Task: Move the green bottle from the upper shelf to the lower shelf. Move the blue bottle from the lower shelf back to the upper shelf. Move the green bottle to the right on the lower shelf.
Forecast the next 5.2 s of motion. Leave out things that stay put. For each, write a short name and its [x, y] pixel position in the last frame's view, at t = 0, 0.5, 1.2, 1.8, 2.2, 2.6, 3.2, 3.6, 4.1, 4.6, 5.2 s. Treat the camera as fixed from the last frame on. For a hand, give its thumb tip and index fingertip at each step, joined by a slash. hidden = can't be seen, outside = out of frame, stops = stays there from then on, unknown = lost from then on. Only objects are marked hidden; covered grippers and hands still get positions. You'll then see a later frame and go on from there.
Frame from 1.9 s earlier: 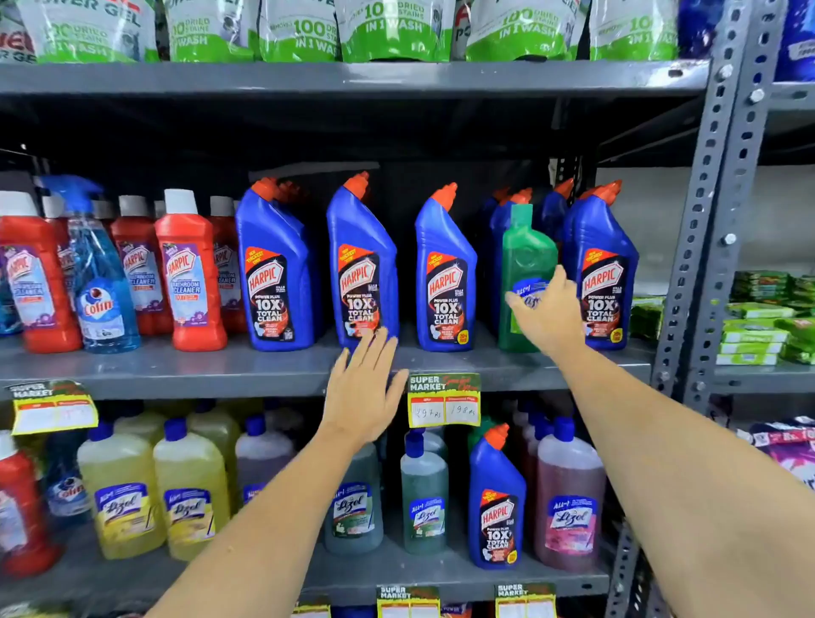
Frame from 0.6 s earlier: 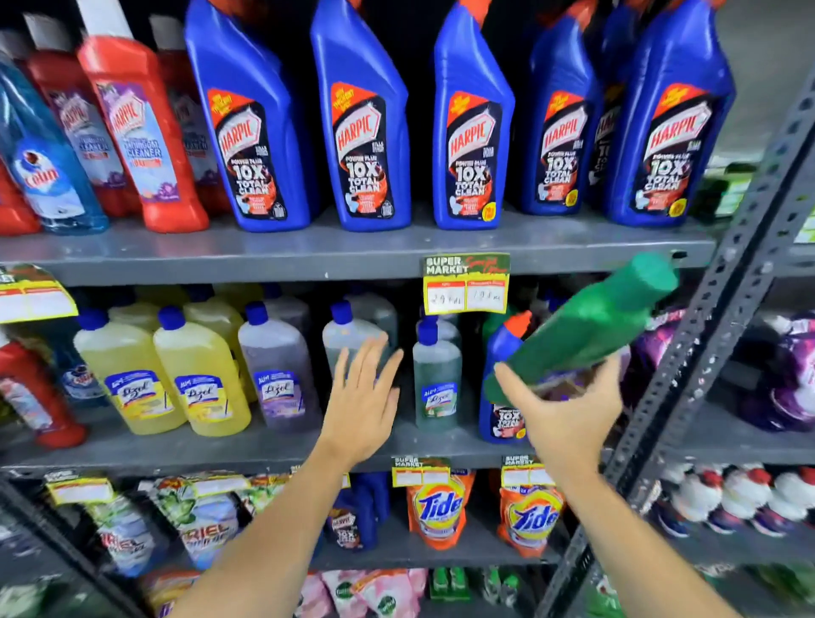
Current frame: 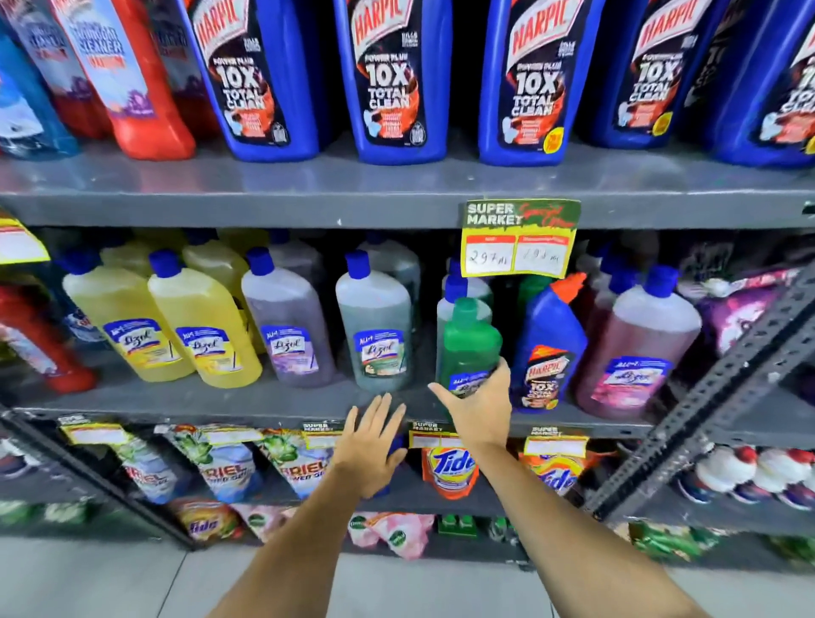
blue Harpic bottle with orange cap: [549, 347] [549, 347] [566, 361] outside outside outside outside outside outside [687, 43] [687, 43]
left hand: [399, 457]/[391, 429] [395, 452]/[394, 416] [415, 431]/[412, 387] [500, 227]/[481, 182] [506, 228]/[484, 185] [504, 226]/[484, 184] [495, 232]/[482, 182] [495, 227]/[482, 181] [497, 229]/[483, 182] [423, 348]/[416, 297] [416, 451]/[395, 422]
right hand: [430, 384]/[488, 359] [506, 398]/[540, 387] [516, 387]/[580, 370] [773, 99]/outside [666, 57]/[789, 41] [620, 129]/[803, 48] [594, 135]/[750, 53] [592, 141]/[706, 76] [591, 140]/[708, 76] [637, 255]/[679, 222] [427, 377]/[490, 334]

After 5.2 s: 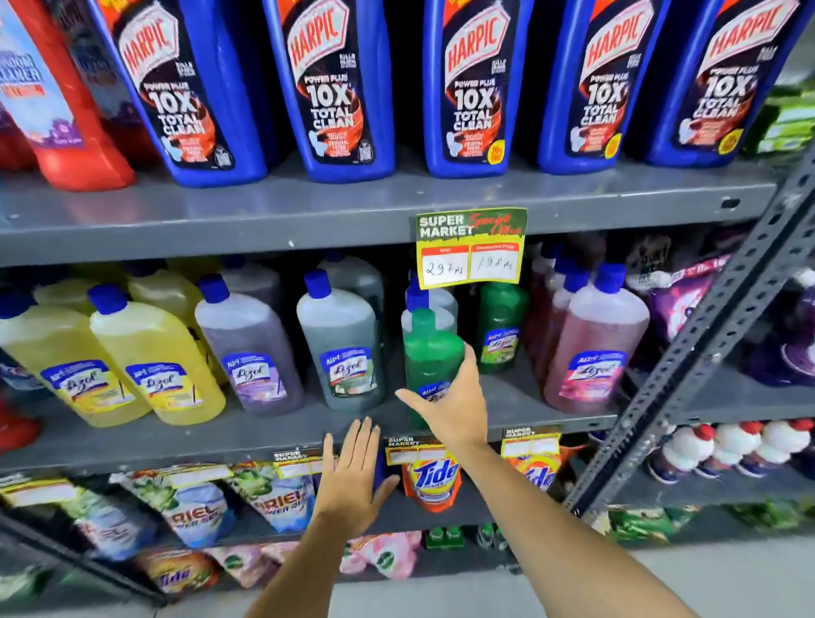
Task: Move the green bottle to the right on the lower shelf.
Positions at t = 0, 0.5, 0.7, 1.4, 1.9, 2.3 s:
green Lizol bottle: [433, 366] [454, 364] [487, 355] [502, 351] stops
right hand: [398, 391]/[457, 343] [426, 388]/[480, 342] [456, 378]/[508, 341] [468, 394]/[518, 364] [469, 387]/[520, 357] [482, 400]/[535, 371]

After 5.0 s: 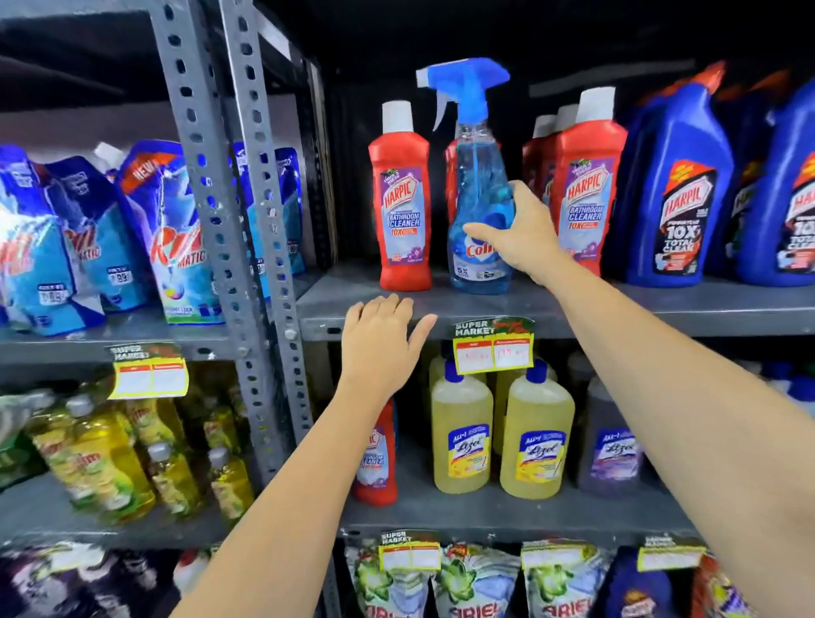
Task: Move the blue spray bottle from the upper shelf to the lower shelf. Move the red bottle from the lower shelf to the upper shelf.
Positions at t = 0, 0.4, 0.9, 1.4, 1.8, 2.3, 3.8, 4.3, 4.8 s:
blue Colin spray bottle: [479, 198] [490, 255] [448, 429] [445, 440] [446, 441] [437, 437] stops
red Harpic bottle with white cap: [376, 452] [376, 452] [376, 452] [376, 452] [376, 452] [376, 452] [490, 200] [492, 199] [485, 198]
left hand: [426, 317]/[403, 310] [412, 400]/[403, 364] [390, 558]/[377, 536] [390, 566]/[381, 522] [388, 567]/[380, 525] [386, 568]/[379, 523] [418, 336]/[414, 308] [425, 339]/[416, 309] [425, 340]/[417, 308]
right hand: [465, 228]/[490, 198] [474, 299]/[495, 259] [445, 463]/[459, 429] [450, 487]/[463, 446] [458, 497]/[466, 457] [410, 474]/[415, 459] [493, 226]/[498, 211] [477, 296]/[494, 248] [475, 283]/[487, 241]

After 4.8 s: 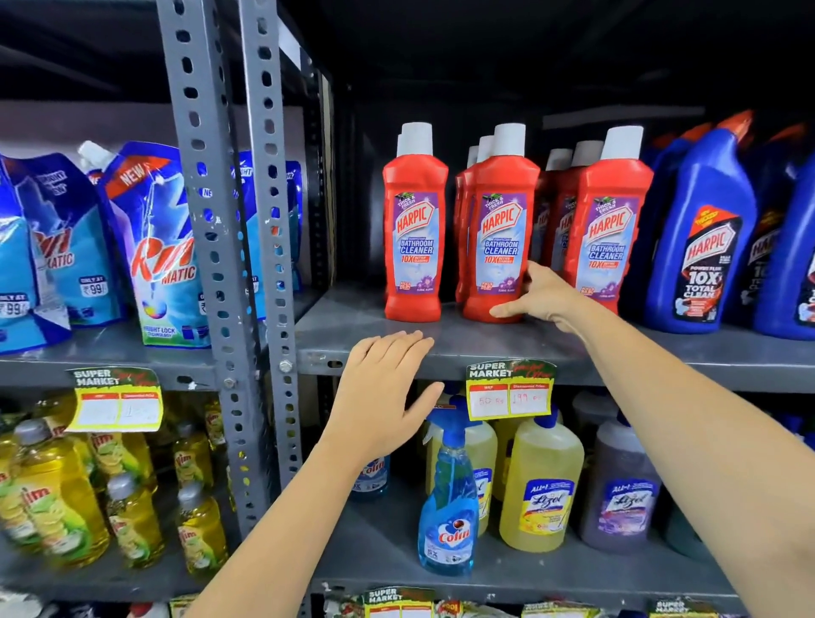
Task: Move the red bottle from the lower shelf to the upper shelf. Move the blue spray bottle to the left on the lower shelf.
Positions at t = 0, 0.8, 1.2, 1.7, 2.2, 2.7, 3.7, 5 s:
blue Colin spray bottle: [450, 499] [450, 499] [450, 499] [450, 499] [445, 490] [395, 485] [357, 468] [358, 470]
left hand: [436, 381]/[428, 343] [433, 377]/[427, 342] [424, 399]/[419, 350] [382, 585]/[381, 534] [378, 615]/[371, 572] stops
right hand: [487, 318]/[499, 273] [494, 317]/[497, 276] [534, 278]/[548, 258] [480, 487]/[479, 474] [450, 523]/[470, 504] [400, 512]/[424, 493] [364, 495]/[372, 455] [367, 492]/[372, 452]

